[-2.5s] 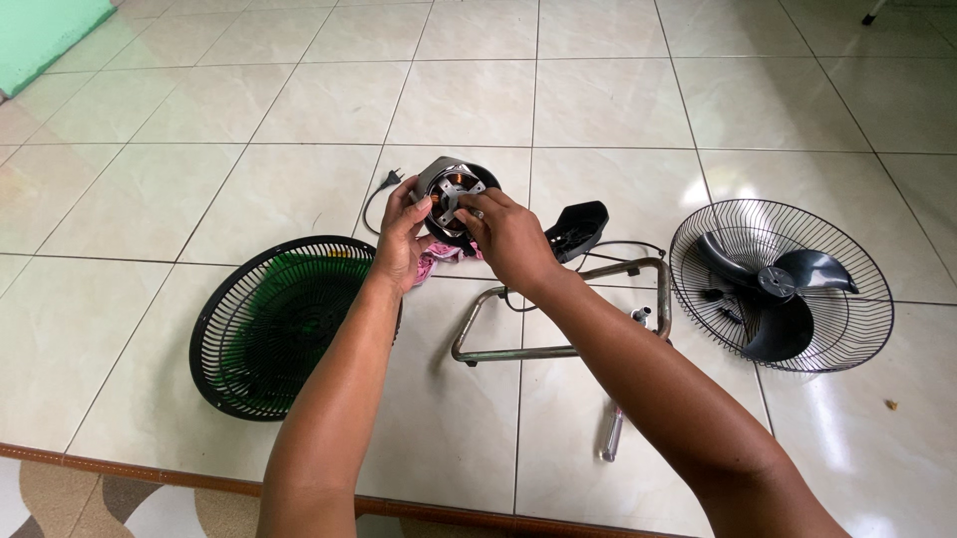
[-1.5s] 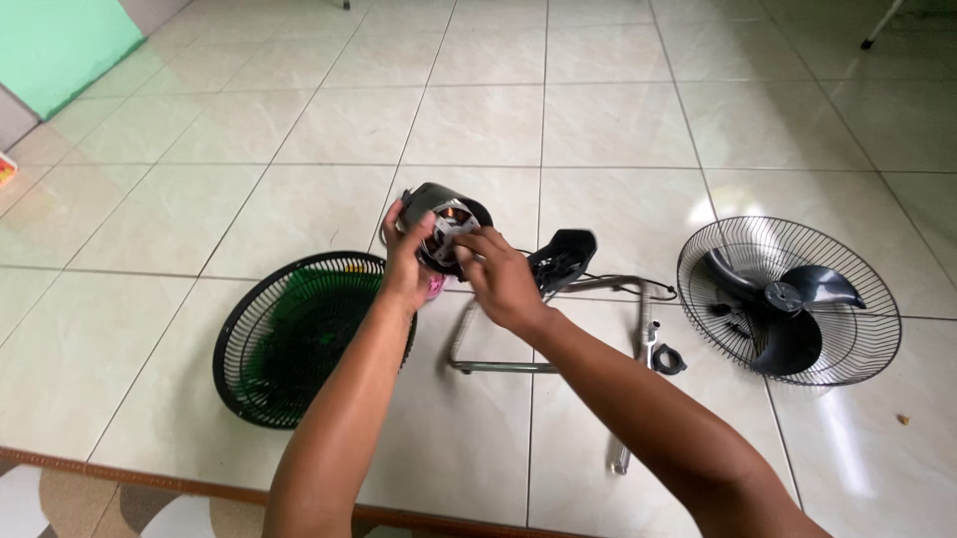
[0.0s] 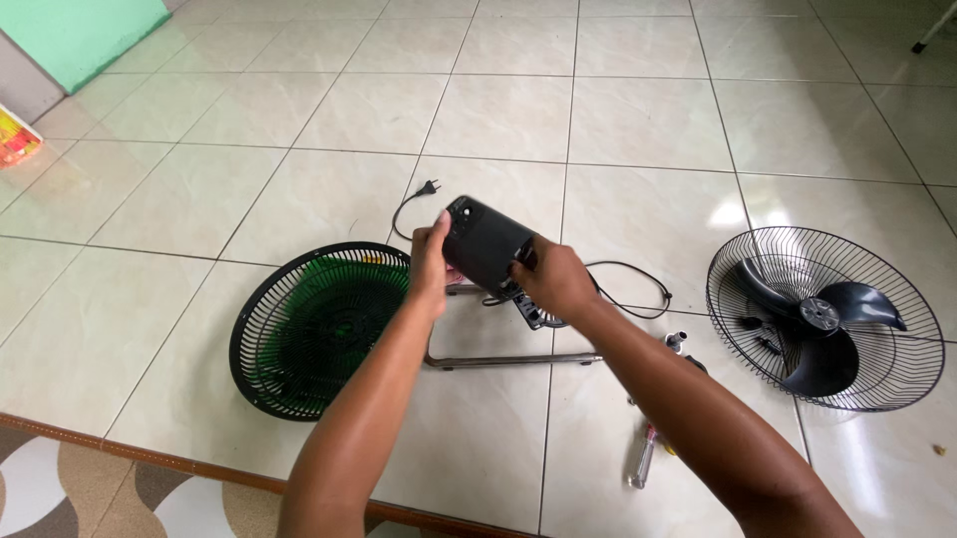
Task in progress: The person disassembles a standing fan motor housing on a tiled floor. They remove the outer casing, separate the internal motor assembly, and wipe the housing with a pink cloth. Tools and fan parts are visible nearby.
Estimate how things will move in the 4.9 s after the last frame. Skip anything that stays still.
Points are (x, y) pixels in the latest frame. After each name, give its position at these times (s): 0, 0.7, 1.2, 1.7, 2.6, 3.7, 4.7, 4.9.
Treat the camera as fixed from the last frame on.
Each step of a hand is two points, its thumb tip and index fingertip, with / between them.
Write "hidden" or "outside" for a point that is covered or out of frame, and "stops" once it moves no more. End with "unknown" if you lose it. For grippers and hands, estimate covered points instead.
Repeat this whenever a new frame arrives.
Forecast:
fan motor on metal stand: (523, 266) (545, 259) stops
left hand: (443, 214)/(446, 228) (496, 251)/(470, 199) (491, 250)/(471, 199) (485, 248)/(454, 211) (458, 213)/(485, 233) (471, 231)/(459, 213) (529, 291)/(462, 209) (523, 290)/(468, 211)
right hand: (515, 268)/(528, 255) (541, 259)/(549, 242) (537, 264)/(542, 241) (536, 263)/(544, 240) (533, 263)/(544, 245) stops

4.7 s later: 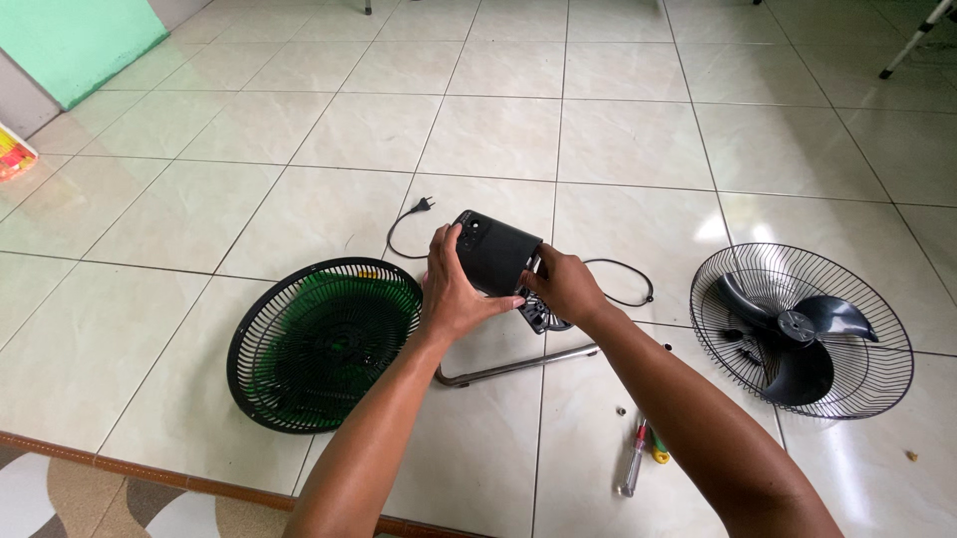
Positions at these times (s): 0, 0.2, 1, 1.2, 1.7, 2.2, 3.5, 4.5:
left hand: (521, 304)/(455, 224) (515, 303)/(461, 226) (431, 235)/(471, 248) (444, 234)/(469, 245) (448, 227)/(468, 243) (449, 232)/(468, 245) (447, 224)/(475, 249) (448, 223)/(458, 239)

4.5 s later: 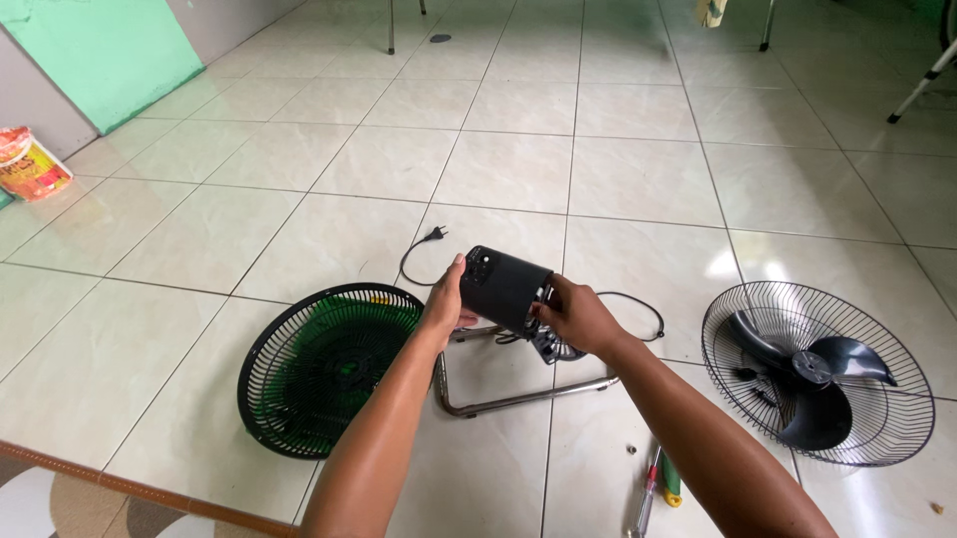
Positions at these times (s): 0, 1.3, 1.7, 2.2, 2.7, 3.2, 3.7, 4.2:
left hand: (460, 256)/(468, 271) (538, 334)/(465, 261) (526, 328)/(471, 254) (520, 326)/(472, 259) (497, 304)/(451, 255) (462, 259)/(476, 263) (465, 257)/(471, 254) (477, 266)/(472, 253)

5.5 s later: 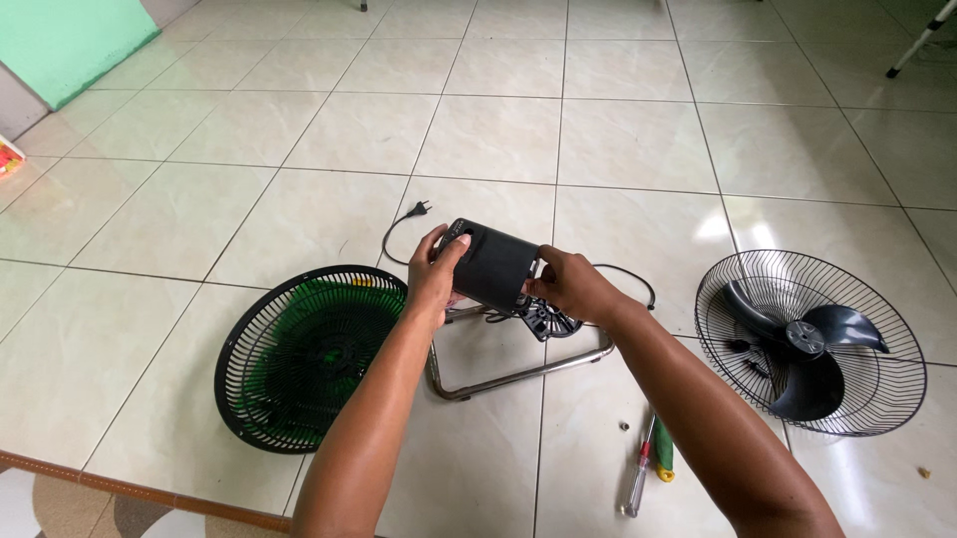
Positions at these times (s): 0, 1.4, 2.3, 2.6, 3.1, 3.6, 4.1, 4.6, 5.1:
black plastic motor casing: (489, 265) (500, 276) (486, 277) (436, 257) (454, 259) (445, 268) (472, 285) (480, 309) (476, 294)
fan motor on metal stand: (532, 278) (554, 279) (540, 280) (537, 283) (539, 266) (537, 265) (532, 265) (534, 260) (568, 237)
left hand: (467, 238)/(449, 226) (494, 299)/(479, 231) (476, 305)/(468, 240) (425, 274)/(400, 209) (448, 270)/(425, 218) (455, 280)/(406, 240) (483, 294)/(442, 253) (498, 287)/(497, 246) (485, 286)/(479, 245)
right hand: (522, 286)/(534, 266) (547, 289)/(535, 262) (543, 291)/(533, 260) (567, 280)/(567, 254) (564, 277)/(562, 240) (563, 275)/(561, 238) (580, 272)/(580, 244) (541, 302)/(577, 245) (586, 266)/(607, 212)

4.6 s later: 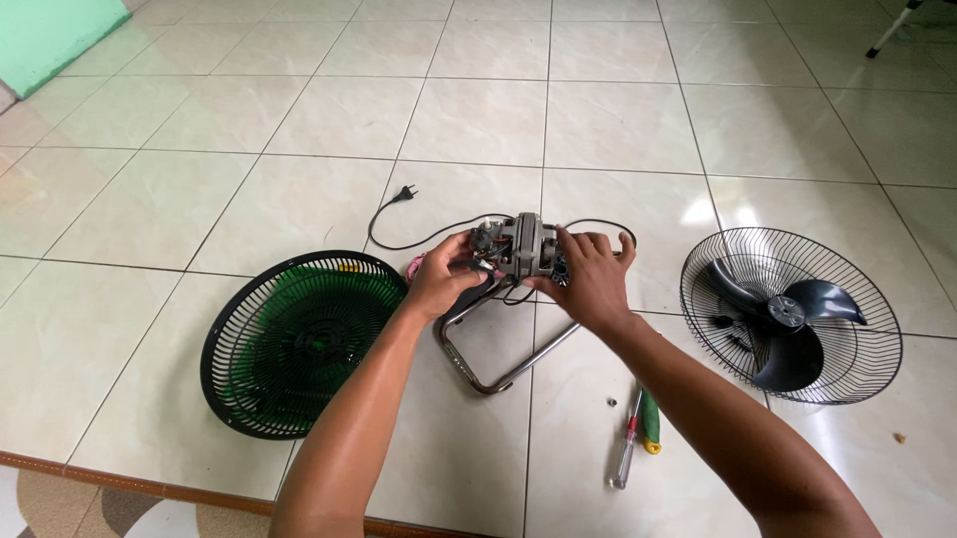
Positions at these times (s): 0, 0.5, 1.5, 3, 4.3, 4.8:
black plastic motor casing: (465, 297) (461, 283) (418, 262) (455, 287) (457, 279) (478, 272)
fan motor on metal stand: (517, 247) (550, 223) stops
pink cloth: (417, 269) (417, 269) (452, 282) (509, 279) (524, 317) (463, 322)
left hand: (483, 275)/(481, 234) (470, 274)/(462, 234) (402, 284)/(380, 258) (416, 252)/(447, 253) (410, 245)/(450, 249) (435, 248)/(458, 254)
right hand: (525, 289)/(560, 230) (570, 251)/(589, 196) (458, 297)/(458, 261) (495, 376)/(485, 332) (553, 266)/(552, 236) (462, 325)/(471, 330)

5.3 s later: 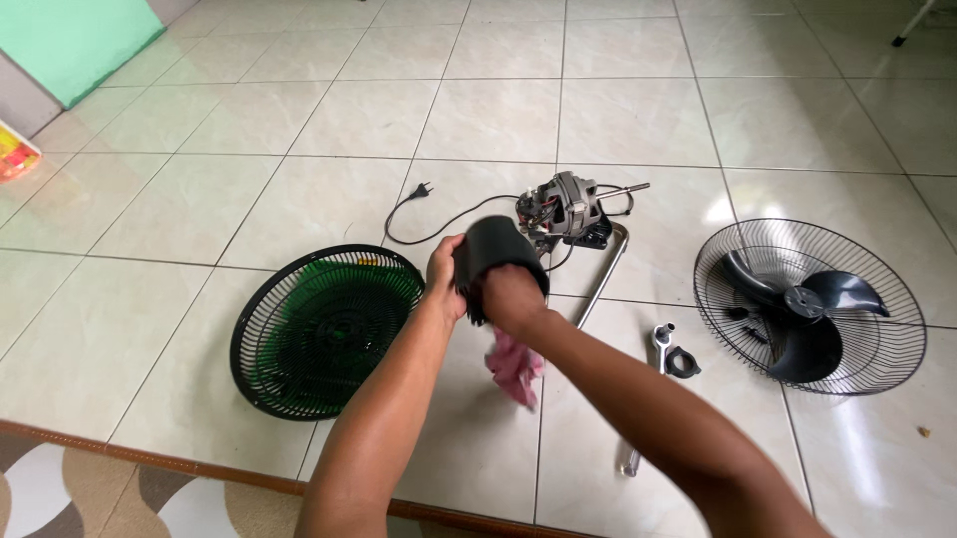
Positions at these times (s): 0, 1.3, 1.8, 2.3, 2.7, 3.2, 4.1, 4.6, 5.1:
black plastic motor casing: (498, 262) (469, 245) (494, 261) (503, 255) (488, 248) (480, 239) (485, 246) (482, 237) (463, 233)
pink cloth: (513, 366) (538, 335) (483, 316) (511, 330) (499, 344) (487, 339) (514, 348) (476, 363) (454, 261)
left hand: (457, 232)/(478, 237) (418, 221)/(444, 219) (462, 225)/(480, 236) (460, 225)/(482, 227) (440, 226)/(465, 224) (433, 228)/(455, 227) (445, 211)/(482, 219) (439, 210)/(480, 215) (414, 207)/(457, 208)
right hand: (487, 299)/(489, 301) (533, 271)/(528, 265) (489, 317)/(487, 307) (485, 289)/(487, 291) (473, 294)/(469, 291) (463, 281)/(463, 259) (471, 289)/(466, 285) (473, 297)/(468, 288) (465, 293)/(450, 285)

